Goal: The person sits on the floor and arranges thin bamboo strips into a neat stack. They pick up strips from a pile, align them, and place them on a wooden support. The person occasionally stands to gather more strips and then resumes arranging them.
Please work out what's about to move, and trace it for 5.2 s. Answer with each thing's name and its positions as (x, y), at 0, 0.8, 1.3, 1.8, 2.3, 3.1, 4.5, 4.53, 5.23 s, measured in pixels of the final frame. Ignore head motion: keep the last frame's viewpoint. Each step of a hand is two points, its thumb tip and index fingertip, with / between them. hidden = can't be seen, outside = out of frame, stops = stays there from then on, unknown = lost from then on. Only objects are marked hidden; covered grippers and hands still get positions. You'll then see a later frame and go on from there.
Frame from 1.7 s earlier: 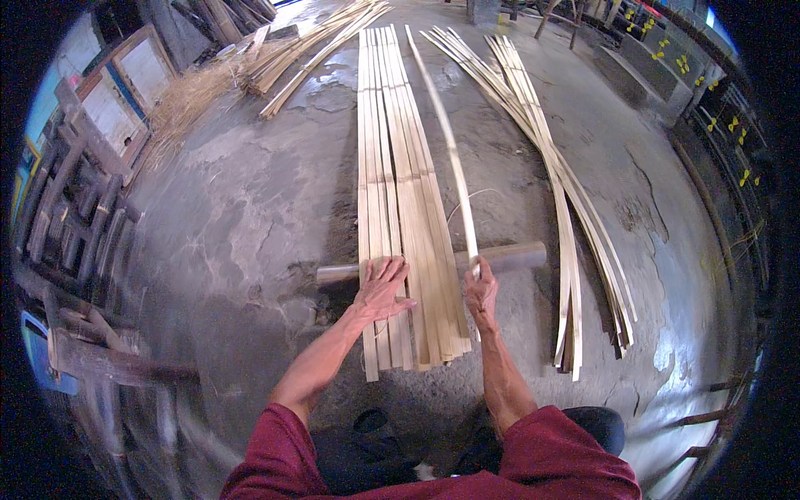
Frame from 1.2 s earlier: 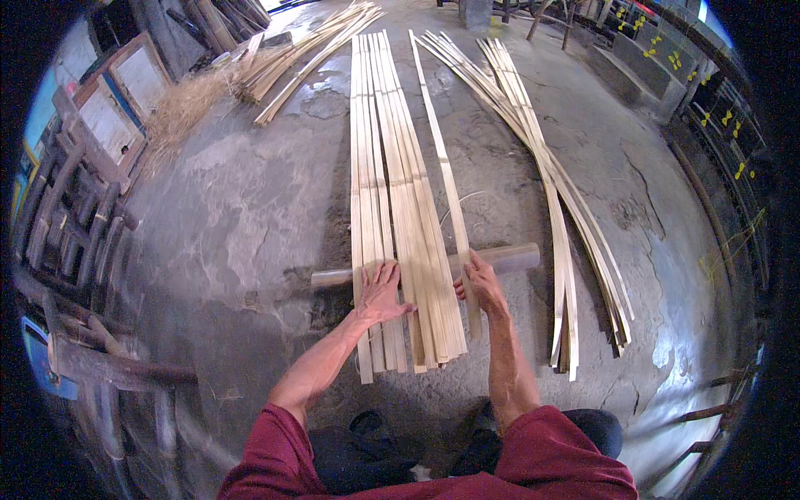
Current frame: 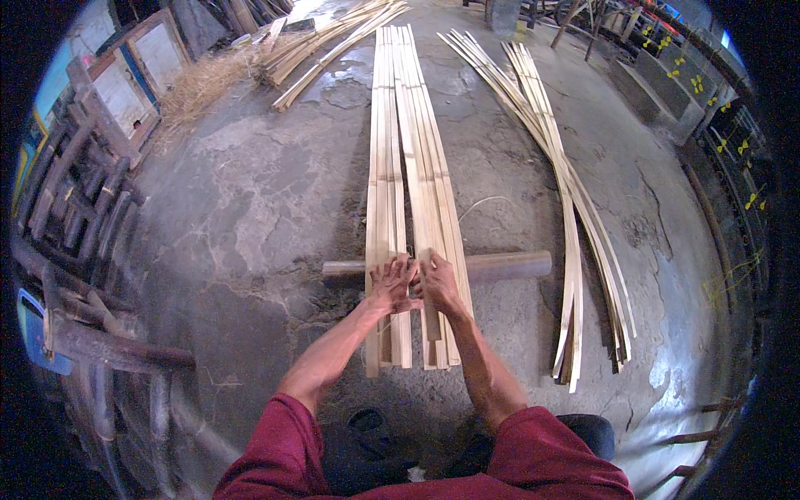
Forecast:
thin bamboo strip: (419, 187) (411, 197) (413, 197) (411, 202) hidden hidden hidden hidden hidden
left hand: (421, 308)/(413, 265) (405, 299)/(405, 263) (405, 299)/(405, 262) (404, 297)/(405, 261) (406, 295)/(407, 269) (430, 314)/(423, 256) (442, 331)/(438, 269) (442, 332)/(437, 270) (435, 323)/(426, 286)
right hand: (421, 261)/(426, 248) (416, 281)/(420, 269) (415, 285)/(422, 269) (411, 288)/(419, 274) (434, 291)/(439, 274) (451, 294)/(462, 285) (462, 307)/(472, 307) (463, 307)/(472, 307) (441, 292)/(448, 286)

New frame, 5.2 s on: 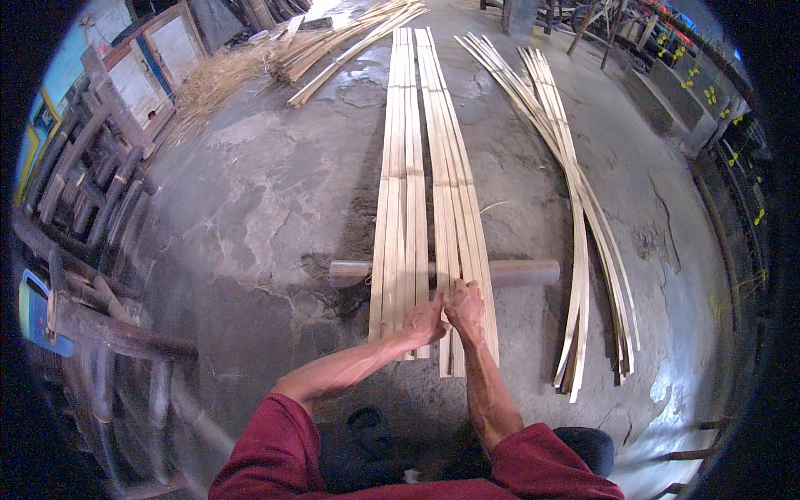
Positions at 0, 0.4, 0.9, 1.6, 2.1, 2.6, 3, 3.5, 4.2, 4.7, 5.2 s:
thin bamboo strip: (420, 200) (411, 195) (377, 192) (370, 191) (365, 192) (370, 195) (371, 193) (373, 195) (378, 198) stops
left hand: (440, 326)/(434, 288) (404, 286)/(402, 294) (371, 291)/(362, 274) (364, 300)/(356, 283) (361, 302)/(353, 284) (361, 308)/(353, 289) (362, 296)/(353, 281) (381, 290)/(381, 288) (389, 298)/(391, 297) (399, 302)/(400, 300) (373, 300)/(377, 308)
right hand: (448, 295)/(455, 289) (454, 300)/(460, 289) (457, 300)/(462, 287) (453, 300)/(462, 284) (452, 295)/(460, 278) (444, 304)/(452, 281) (443, 299)/(447, 281) (405, 305)/(424, 298) (412, 317)/(431, 311) (423, 319)/(440, 313) (431, 315)/(442, 305)

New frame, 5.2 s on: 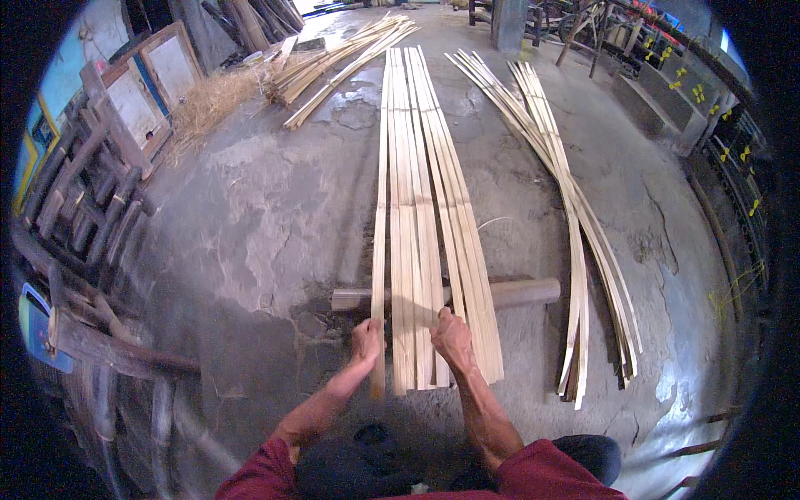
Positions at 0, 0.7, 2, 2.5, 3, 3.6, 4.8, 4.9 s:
left hand: (375, 319)/(379, 327) (382, 311)/(371, 294) (429, 353)/(432, 324) (419, 314)/(428, 288) (440, 313)/(439, 283) (435, 318)/(444, 285) (448, 324)/(443, 283) (447, 324)/(443, 283)
right hand: (433, 332)/(443, 322) (432, 323)/(442, 310) (439, 318)/(447, 297) (450, 319)/(455, 300) (446, 305)/(456, 283) (443, 312)/(448, 295) (462, 303)/(465, 281) (460, 302)/(463, 279)

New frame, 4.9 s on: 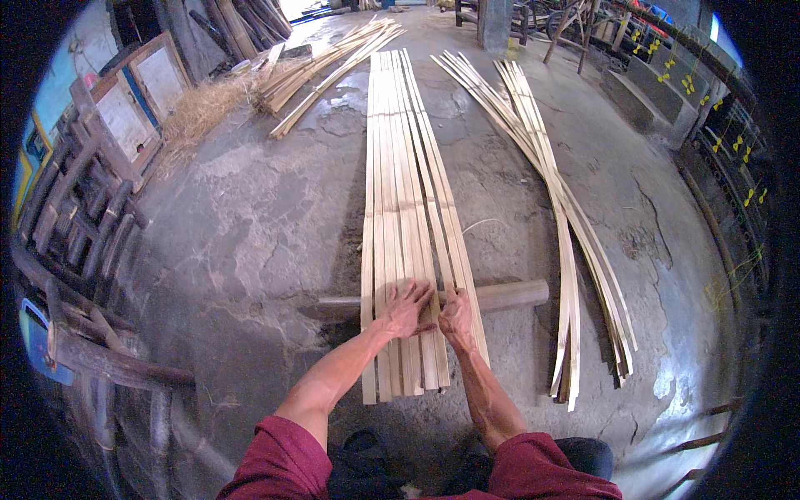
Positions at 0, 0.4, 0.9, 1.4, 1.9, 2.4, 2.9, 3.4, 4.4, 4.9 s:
thin bamboo strip: (435, 216) (431, 216) (381, 193) (356, 213) (353, 223) (359, 227) (359, 227) (359, 227) (367, 227) (367, 227)
thin bamboo strip: hidden hidden (445, 216) (445, 216) (445, 216) (438, 219) (431, 206) (433, 219) (433, 222) hidden
left hand: (435, 329)/(430, 288) (432, 328)/(430, 289) (400, 291)/(396, 272) (355, 280)/(350, 271) (359, 280)/(358, 267) (364, 283)/(356, 274) (362, 286)/(362, 273) (363, 288)/(359, 275) (358, 285)/(351, 276) (357, 287)/(353, 279)
right hand: (447, 306)/(450, 283) (439, 301)/(450, 288) (398, 281)/(403, 271) (358, 319)/(364, 310) (410, 305)/(419, 286) (462, 312)/(465, 298) (443, 294)/(453, 279) (439, 297)/(451, 281) (466, 310)/(475, 295) (451, 308)/(456, 292)

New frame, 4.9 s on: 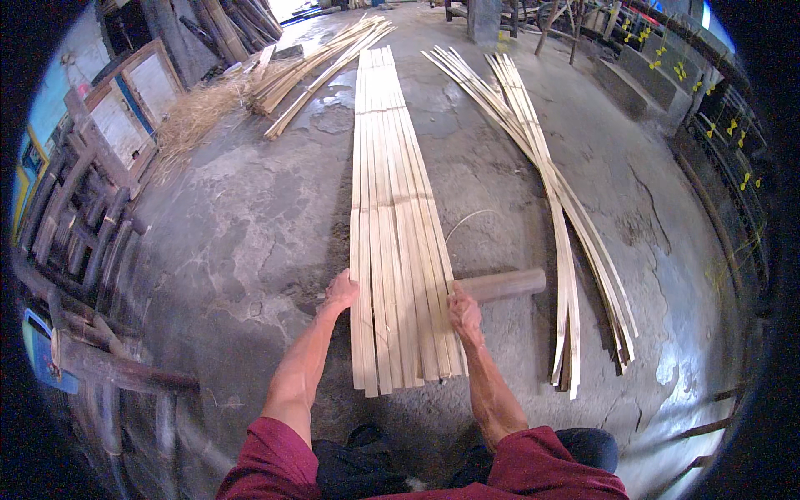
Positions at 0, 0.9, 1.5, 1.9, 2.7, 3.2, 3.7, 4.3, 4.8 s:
thin bamboo strip: (435, 215) (453, 183) (443, 209) stops
left hand: (354, 282)/(351, 275) (433, 312)/(429, 278) (450, 324)/(449, 288) (447, 324)/(448, 291) (447, 322)/(445, 292) (448, 319)/(445, 280) (447, 319)/(444, 280) (373, 280)/(360, 276) (360, 262)/(368, 271)
right hand: (449, 300)/(453, 284) (456, 248)/(465, 229) (459, 292)/(466, 274) (463, 297)/(467, 283) (456, 305)/(465, 283) (456, 304)/(463, 284) (458, 303)/(463, 285) (462, 300)/(472, 284) (374, 303)/(389, 288)

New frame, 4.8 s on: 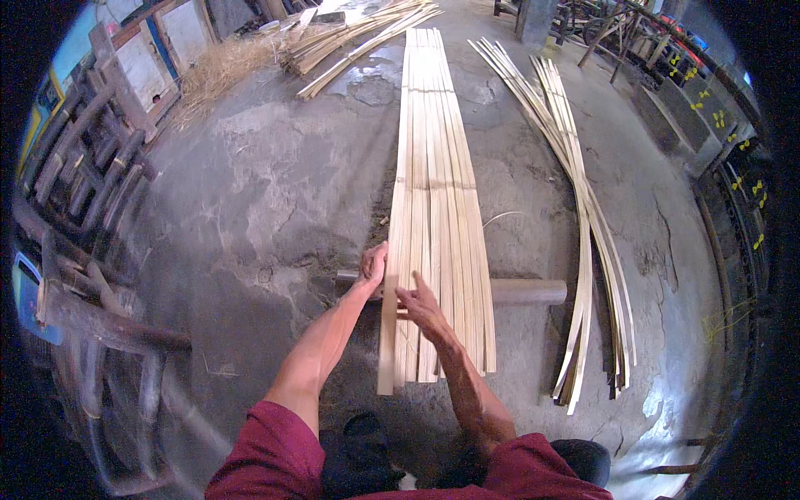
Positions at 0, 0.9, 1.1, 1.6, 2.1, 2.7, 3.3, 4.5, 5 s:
thin bamboo strip: (398, 203) (488, 211) (485, 211) (485, 214) (484, 215) (485, 215) (485, 201) (489, 205) (489, 208)
left hand: (385, 242)/(391, 252) (402, 275)/(387, 256) (442, 288)/(439, 251) (474, 325)/(478, 284) (474, 323)/(475, 279) (474, 329)/(474, 281) (471, 324)/(478, 276) (470, 325)/(469, 272) (458, 314)/(459, 278)
right hand: (397, 289)/(412, 274) (494, 288)/(493, 282) (488, 286)/(485, 284) (483, 284)/(496, 272) (483, 296)/(492, 278) (485, 296)/(496, 277) (485, 279)/(494, 268) (479, 283)/(491, 272) (471, 273)/(483, 261)

